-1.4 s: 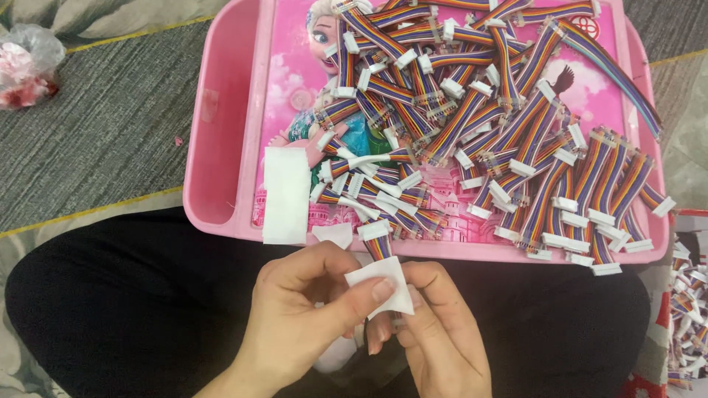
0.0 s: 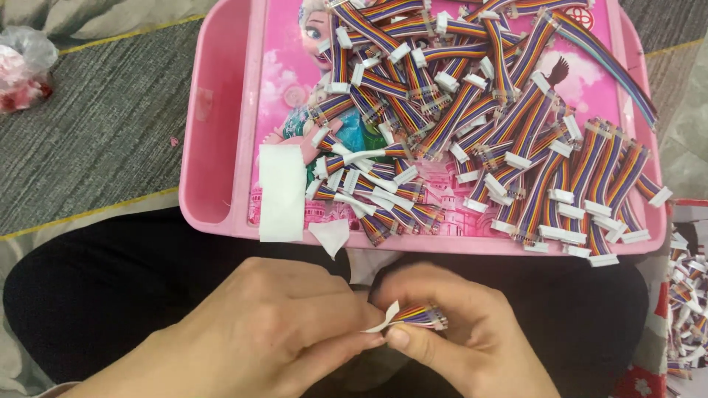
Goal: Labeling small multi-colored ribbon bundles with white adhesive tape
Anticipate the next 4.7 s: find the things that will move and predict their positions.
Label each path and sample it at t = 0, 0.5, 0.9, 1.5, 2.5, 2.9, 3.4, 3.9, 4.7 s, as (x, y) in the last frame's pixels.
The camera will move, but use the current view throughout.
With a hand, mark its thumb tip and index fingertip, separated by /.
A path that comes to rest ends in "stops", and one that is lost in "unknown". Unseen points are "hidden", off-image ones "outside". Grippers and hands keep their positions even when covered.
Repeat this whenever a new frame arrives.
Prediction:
rainbow ribbon cable with white connectors: (382, 325) (361, 325) (361, 313) (384, 194) hidden hidden hidden hidden hidden
rainbow ribbon cable with white connectors: (450, 117) (450, 117) (450, 117) (450, 117) (354, 341) (432, 245) (424, 241) (420, 234) (381, 270)
piece of white adhesive tape: (383, 320) (367, 325) (363, 313) hidden hidden hidden hidden hidden hidden
left hand: (364, 342)/(366, 333) (357, 340)/(352, 337) (353, 320)/(351, 312) (382, 190)/(379, 158) (351, 375)/(351, 353) (250, 228)/(251, 216) (262, 205)/(254, 198) (255, 212)/(249, 198) (319, 354)/(298, 335)
right hand: (391, 336)/(379, 307) (388, 339)/(381, 321) (387, 318)/(377, 306) (450, 267)/(450, 236) (379, 370)/(384, 384) (442, 266)/(424, 267) (431, 256)/(412, 249) (425, 248)/(410, 243) (388, 286)/(367, 299)

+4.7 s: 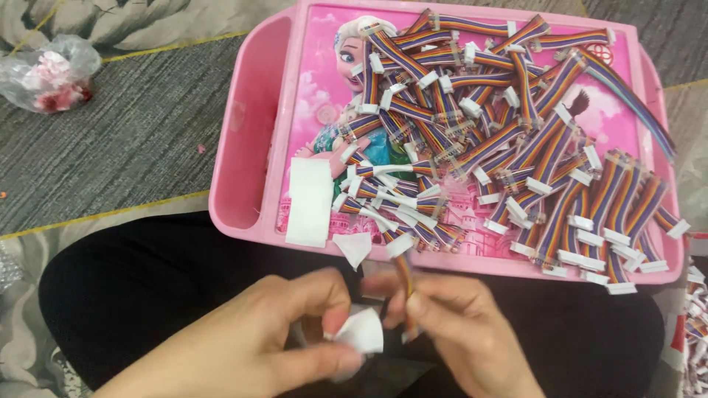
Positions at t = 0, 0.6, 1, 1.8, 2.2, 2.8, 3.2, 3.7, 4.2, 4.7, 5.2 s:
rainbow ribbon cable with white connectors: (406, 285) (413, 282) (388, 298) (361, 314) (387, 334) (379, 328) (389, 327) (419, 194) stops
rainbow ribbon cable with white connectors: (412, 111) (412, 111) (412, 111) (412, 111) (412, 111) (412, 111) (412, 111) (419, 110) (413, 205) (389, 303) (439, 267)
piece of white adhesive tape: (361, 331) (384, 316) (380, 311) (382, 294) (385, 334) (377, 329) (388, 329) (420, 194) stops
left hand: (344, 365)/(325, 345) (364, 330)/(367, 328) (383, 312)/(372, 312) (365, 361)/(385, 322) (375, 354)/(381, 339) (364, 349)/(382, 314) (375, 332)/(380, 312) (396, 116)/(377, 90) (402, 153)/(415, 141) (376, 323)/(405, 271) (284, 223)/(288, 212)
right hand: (413, 302)/(391, 312) (413, 302)/(392, 296) (390, 322)/(370, 305) (392, 340)/(396, 329) (399, 348)/(390, 297) (400, 343)/(397, 328) (397, 345)/(398, 327) (417, 278)/(421, 232) (462, 278)/(479, 213) (398, 327)/(374, 343) (447, 286)/(430, 273)

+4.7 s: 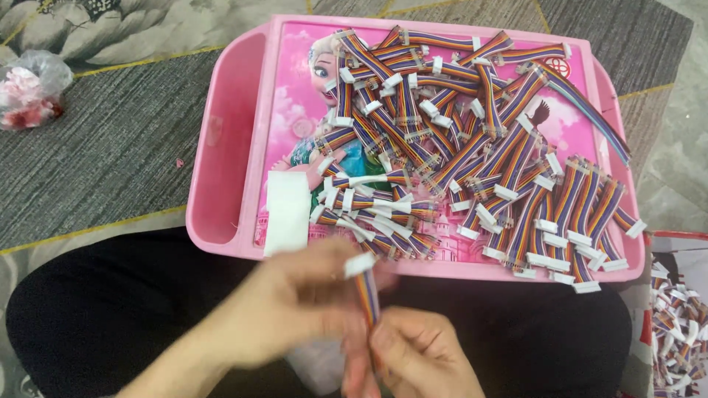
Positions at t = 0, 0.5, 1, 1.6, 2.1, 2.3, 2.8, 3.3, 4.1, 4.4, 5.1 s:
rainbow ribbon cable with white connectors: (370, 307) (420, 272) (419, 256) (416, 252) (413, 246) (413, 246) (416, 246) (387, 301) (382, 278) (377, 279) (391, 329)
piece of white adhesive tape: hidden hidden hidden hidden hidden hidden (301, 241) (345, 305) (377, 296) (366, 287) (387, 324)
left hand: (357, 327)/(385, 276) (268, 232)/(271, 221) (275, 208)/(269, 199) (280, 215)/(274, 206) (303, 282)/(303, 275) (278, 232)/(281, 204) (303, 277)/(301, 262) (349, 328)/(340, 283) (381, 297)/(371, 313) (385, 298)/(376, 297) (371, 346)/(372, 340)
right hand: (380, 331)/(357, 348) (428, 290)/(412, 278) (426, 270)/(410, 259) (422, 266)/(409, 257) (421, 262)/(411, 247) (420, 263)/(412, 246) (422, 264)/(413, 247) (397, 321)/(374, 307) (405, 309)/(391, 282) (400, 310)/(397, 290) (398, 343)/(403, 316)

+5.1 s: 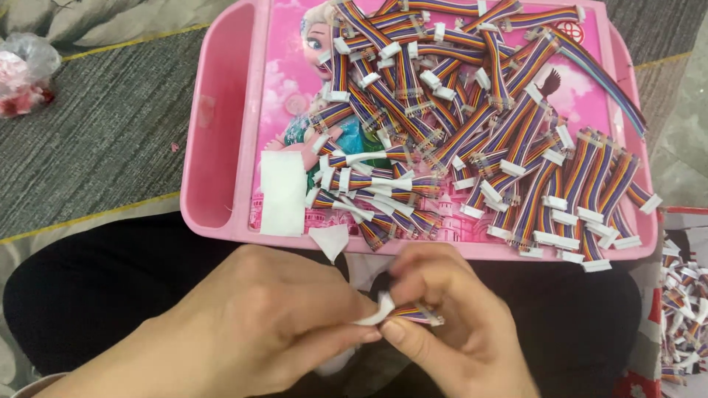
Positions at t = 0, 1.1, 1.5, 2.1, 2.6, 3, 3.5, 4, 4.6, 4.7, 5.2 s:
rainbow ribbon cable with white connectors: (382, 317) (381, 319) (398, 181) (433, 186) (412, 169) (417, 205) (432, 258) (431, 301) (396, 176) (403, 159) (403, 159)
rainbow ribbon cable with white connectors: hidden hidden hidden (516, 193) (525, 223) (531, 247) (533, 286) (534, 297) (535, 313) (493, 303) (404, 283)
piece of white adhesive tape: (378, 312) hidden hidden hidden hidden (411, 204) (426, 257) (427, 300) (403, 175) (400, 157) (400, 157)
left hand: (360, 336)/(361, 329) (367, 322)/(374, 303) (369, 191)/(388, 161) (395, 185)/(430, 143) (400, 154)/(395, 147) (395, 225)/(417, 205) (426, 269)/(441, 239) (432, 298)/(439, 280) (402, 208)/(415, 169) (466, 316)/(473, 256) (398, 254)/(417, 217)
right hand: (391, 331)/(396, 303) (393, 329)/(394, 324) (527, 188)/(504, 159) (509, 202)/(519, 178) (418, 190)/(433, 146) (453, 224)/(443, 204) (446, 275)/(451, 259) (451, 332)/(461, 318) outside/(572, 135) (705, 384)/(530, 143) (421, 286)/(405, 301)

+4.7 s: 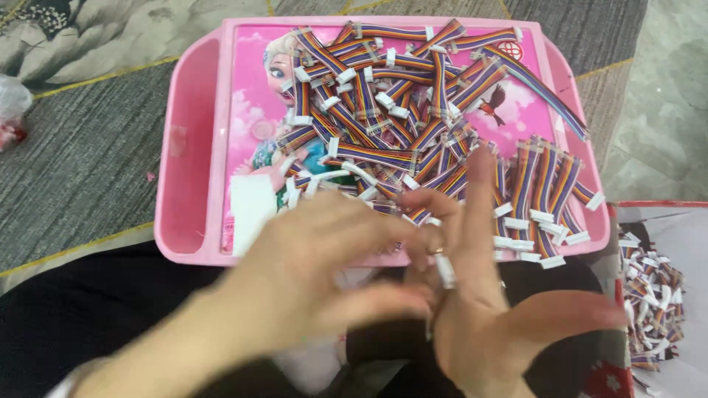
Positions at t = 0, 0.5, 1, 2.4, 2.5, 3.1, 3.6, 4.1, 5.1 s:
rainbow ribbon cable with white connectors: (438, 294) (370, 286) (322, 328) (383, 251) (383, 251) (382, 250) (381, 246) (382, 246) (376, 275)
left hand: (420, 309)/(422, 254) (361, 258)/(378, 224) (328, 341)/(325, 333) (237, 217)/(234, 213) (238, 215)/(234, 207) (242, 217)/(231, 206) (244, 208)/(235, 201) (252, 222)/(239, 213) (305, 310)/(313, 308)
right hand: (590, 341)/(468, 152) (387, 288)/(374, 304) (340, 344)/(319, 358) (393, 261)/(377, 258) (394, 260)/(378, 258) (390, 259)/(375, 259) (390, 257)/(376, 257) (391, 259)/(375, 256) (386, 286)/(362, 288)

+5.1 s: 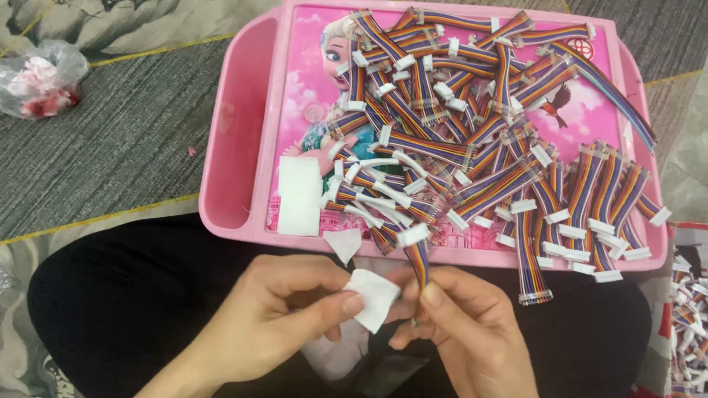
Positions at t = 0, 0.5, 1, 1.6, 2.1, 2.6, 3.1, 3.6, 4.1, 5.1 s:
rainbow ribbon cable with white connectors: (420, 276) (412, 273) (388, 274) (381, 269) (371, 295) (387, 322) (370, 324) (381, 327) (406, 196) hidden
rainbow ribbon cable with white connectors: (528, 253) (528, 253) (528, 253) (528, 253) (528, 253) (528, 253) (528, 253) (528, 253) (534, 253) (364, 342)
piece of white adhesive tape: (372, 298) (376, 292) (380, 290) (376, 280) (384, 277) (386, 319) (373, 324) (383, 327) (409, 196) hidden
left hand: (350, 308)/(357, 306) (375, 297)/(369, 299) (384, 293)/(370, 300) (385, 289)/(358, 300) (353, 310)/(383, 294) (382, 350)/(374, 335) (364, 339)/(362, 330) (367, 347)/(375, 322) (374, 200)/(398, 173) (375, 359)/(380, 344)
right hand: (431, 288)/(405, 289) (422, 290)/(403, 272) (400, 297)/(380, 277) (399, 304)/(395, 277) (396, 326)/(405, 311) (396, 334)/(388, 324) (390, 340)/(390, 326) (396, 337)/(399, 329) (529, 269)/(539, 253) (369, 359)/(360, 368)

